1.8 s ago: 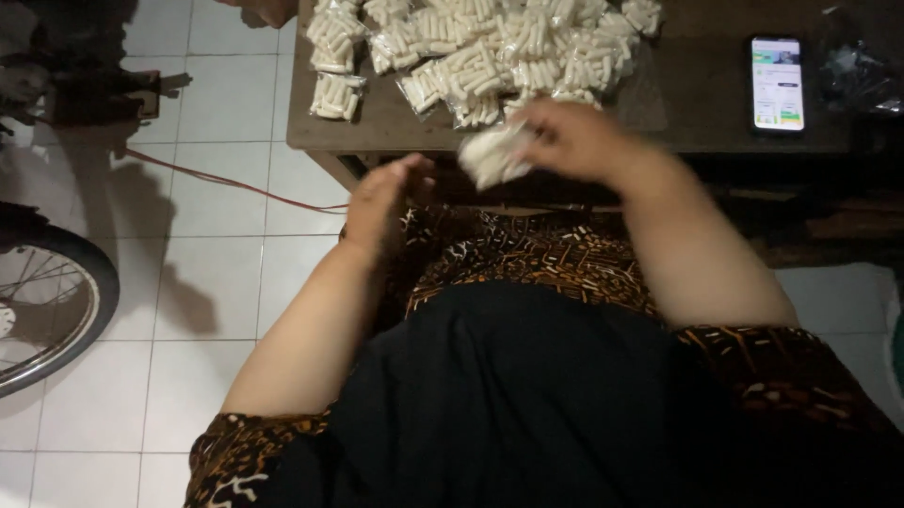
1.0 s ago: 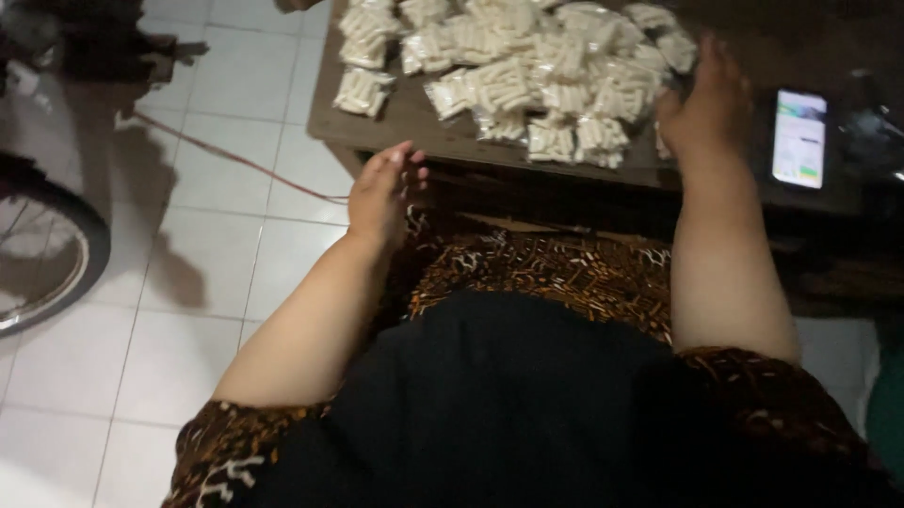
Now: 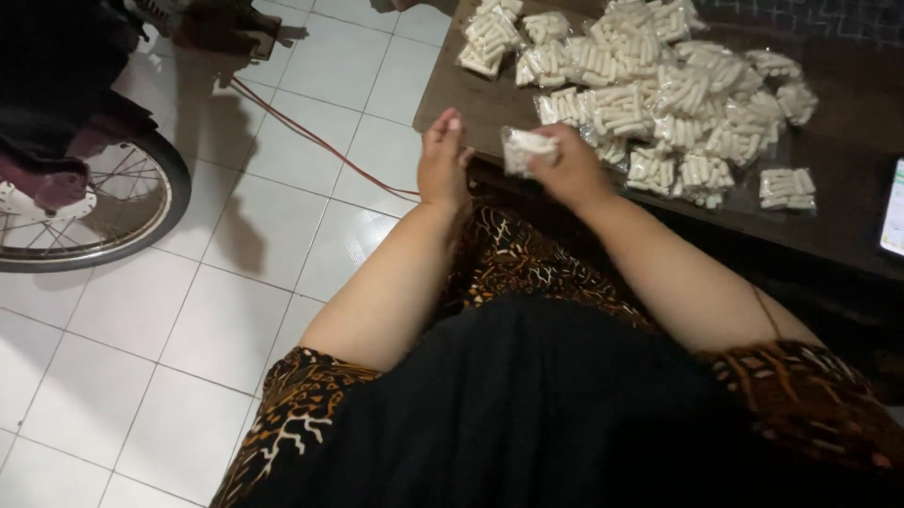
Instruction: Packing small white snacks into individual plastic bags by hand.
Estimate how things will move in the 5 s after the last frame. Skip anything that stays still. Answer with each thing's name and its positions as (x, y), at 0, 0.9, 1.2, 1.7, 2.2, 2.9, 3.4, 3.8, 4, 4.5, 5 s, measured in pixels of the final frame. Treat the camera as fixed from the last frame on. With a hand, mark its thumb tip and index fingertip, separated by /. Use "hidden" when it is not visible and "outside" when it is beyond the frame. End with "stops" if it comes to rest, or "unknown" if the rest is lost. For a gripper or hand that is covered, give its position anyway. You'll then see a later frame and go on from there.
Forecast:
clear bag of white snack sticks: (528, 150) (576, 188) (572, 192) (567, 205) (567, 214) (575, 230) stops
left hand: (457, 122)/(453, 110) (569, 206)/(561, 182) (573, 210)/(564, 183) (563, 205)/(559, 190) (558, 209)/(558, 198) (569, 216)/(573, 196) (562, 187)/(563, 188) (554, 189)/(559, 191) (556, 183)/(562, 187) (570, 211)/(568, 194) (557, 195)/(565, 186)
right hand: (531, 163)/(538, 138) (584, 204)/(598, 178) (584, 202)/(590, 180) (586, 224)/(588, 193) (595, 220)/(595, 217) (625, 177)/(621, 175) (599, 189)/(598, 181) (603, 189)/(600, 177) (605, 191)/(600, 180) (595, 198)/(594, 191) (602, 205)/(602, 191)

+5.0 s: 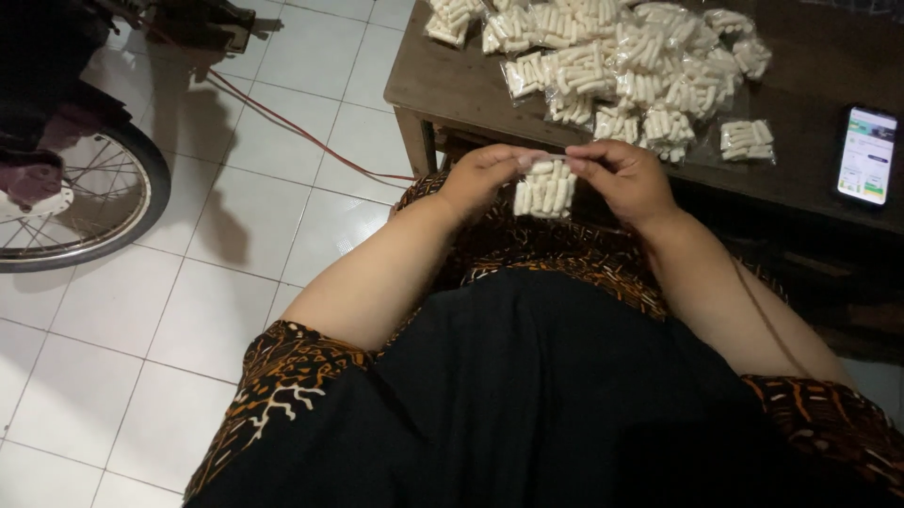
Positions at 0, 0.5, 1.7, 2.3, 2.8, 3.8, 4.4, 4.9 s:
clear bag of white snack sticks: (544, 188) (544, 189) (542, 164) (799, 74) (738, 116) (738, 140) stops
clear bag of white snack sticks: hidden hidden hidden hidden hidden (542, 33) (532, 140) (532, 145)
left hand: (527, 159)/(535, 151) (521, 157)/(539, 152) (524, 158)/(520, 126) (496, 139)/(493, 117) (499, 145)/(496, 122) (454, 132)/(462, 121) (519, 156)/(514, 141) (529, 169)/(527, 152)
right hand: (572, 166)/(571, 152) (582, 170)/(569, 167) (555, 169)/(551, 146) (779, 95)/(808, 78) (715, 134)/(750, 117) (518, 57)/(511, 25) (544, 156)/(546, 110) (561, 167)/(573, 143)

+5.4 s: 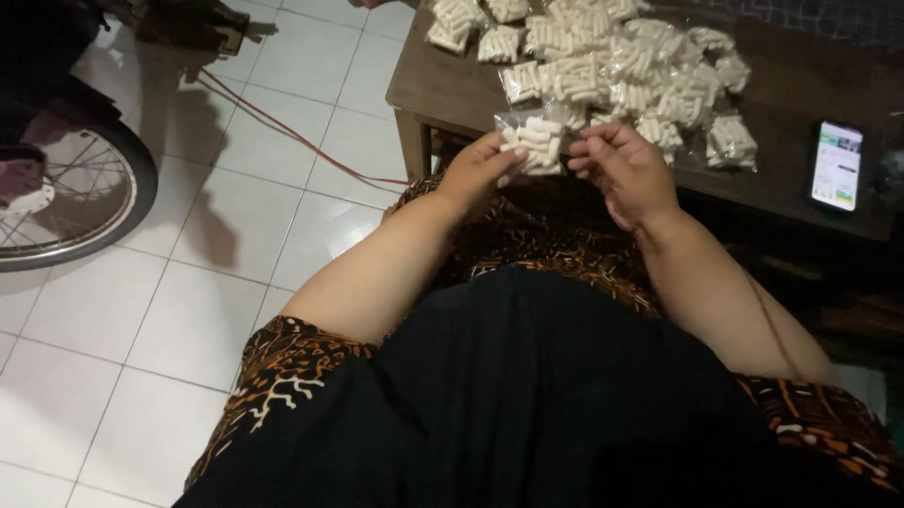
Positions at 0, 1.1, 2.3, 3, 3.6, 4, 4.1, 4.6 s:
clear bag of white snack sticks: (533, 144) (544, 160) (541, 170) (545, 185) (539, 190) (549, 186) (545, 188) (529, 192)
left hand: (529, 151)/(528, 145) (532, 155)/(515, 132) (536, 175)/(540, 160) (537, 157)/(538, 156) (531, 143)/(541, 156) (534, 167)/(536, 161) (541, 169)/(537, 161) (521, 163)/(516, 160)
right hand: (592, 141)/(588, 134) (574, 154)/(570, 154) (576, 166)/(579, 142) (573, 167)/(573, 153) (575, 174)/(558, 180) (588, 167)/(574, 139) (575, 167)/(565, 155) (552, 187)/(548, 160)

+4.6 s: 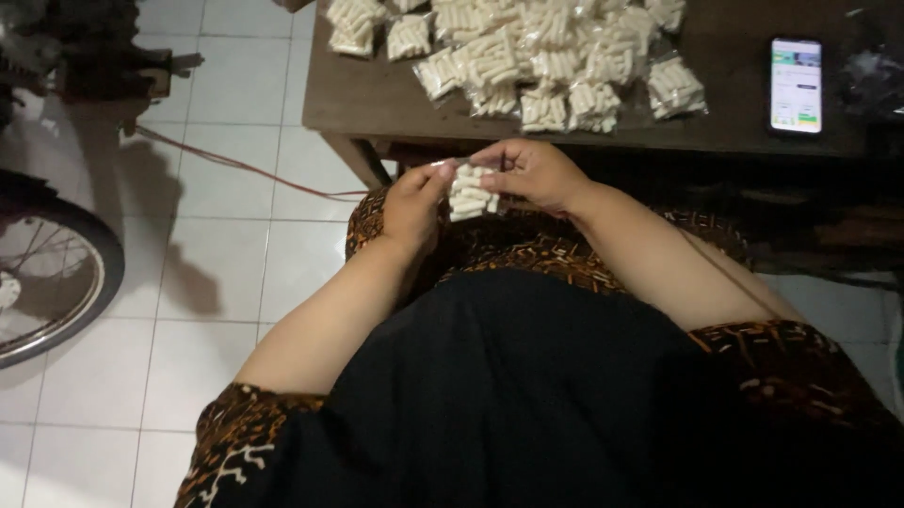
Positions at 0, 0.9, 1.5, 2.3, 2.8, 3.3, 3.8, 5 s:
clear bag of white snack sticks: (473, 190) (586, 36) (557, 42) stops
clear bag of white snack sticks: (408, 37) (408, 37) (405, 60) (418, 88) (435, 76) stops
left hand: (453, 167)/(450, 163) (406, 155)/(410, 140) (403, 152)/(410, 139) (404, 149)/(404, 137) (396, 148)/(396, 137) (398, 149)/(398, 137) (399, 154)/(400, 141) (402, 158)/(405, 146)
right hand: (483, 190)/(477, 160) (570, 43)/(571, 14) (415, 94)/(407, 49) (433, 102)/(429, 86) (460, 190)/(451, 167) (835, 160)/(812, 129) (808, 179)/(785, 157) (815, 165)/(793, 146)

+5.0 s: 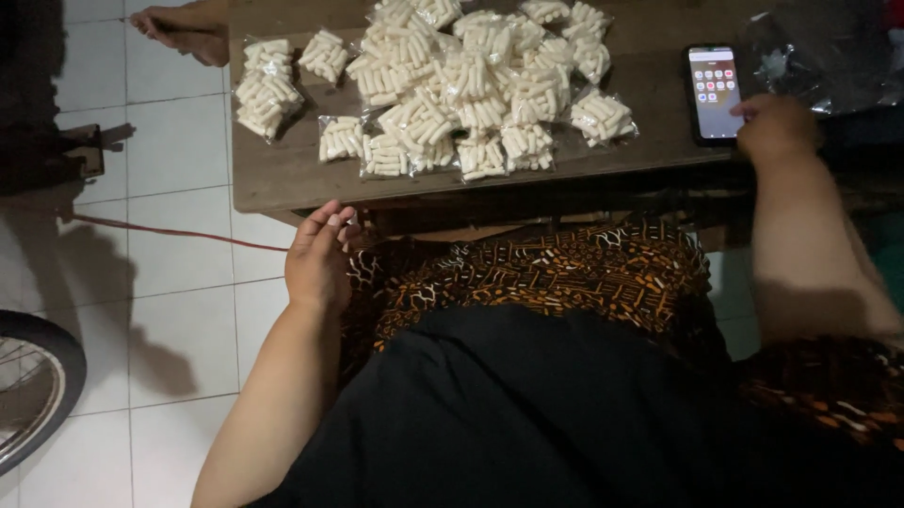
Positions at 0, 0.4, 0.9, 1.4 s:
right hand: (758, 137)/(733, 120) (760, 153)/(732, 137) (770, 127)/(746, 104) (739, 132)/(720, 116)

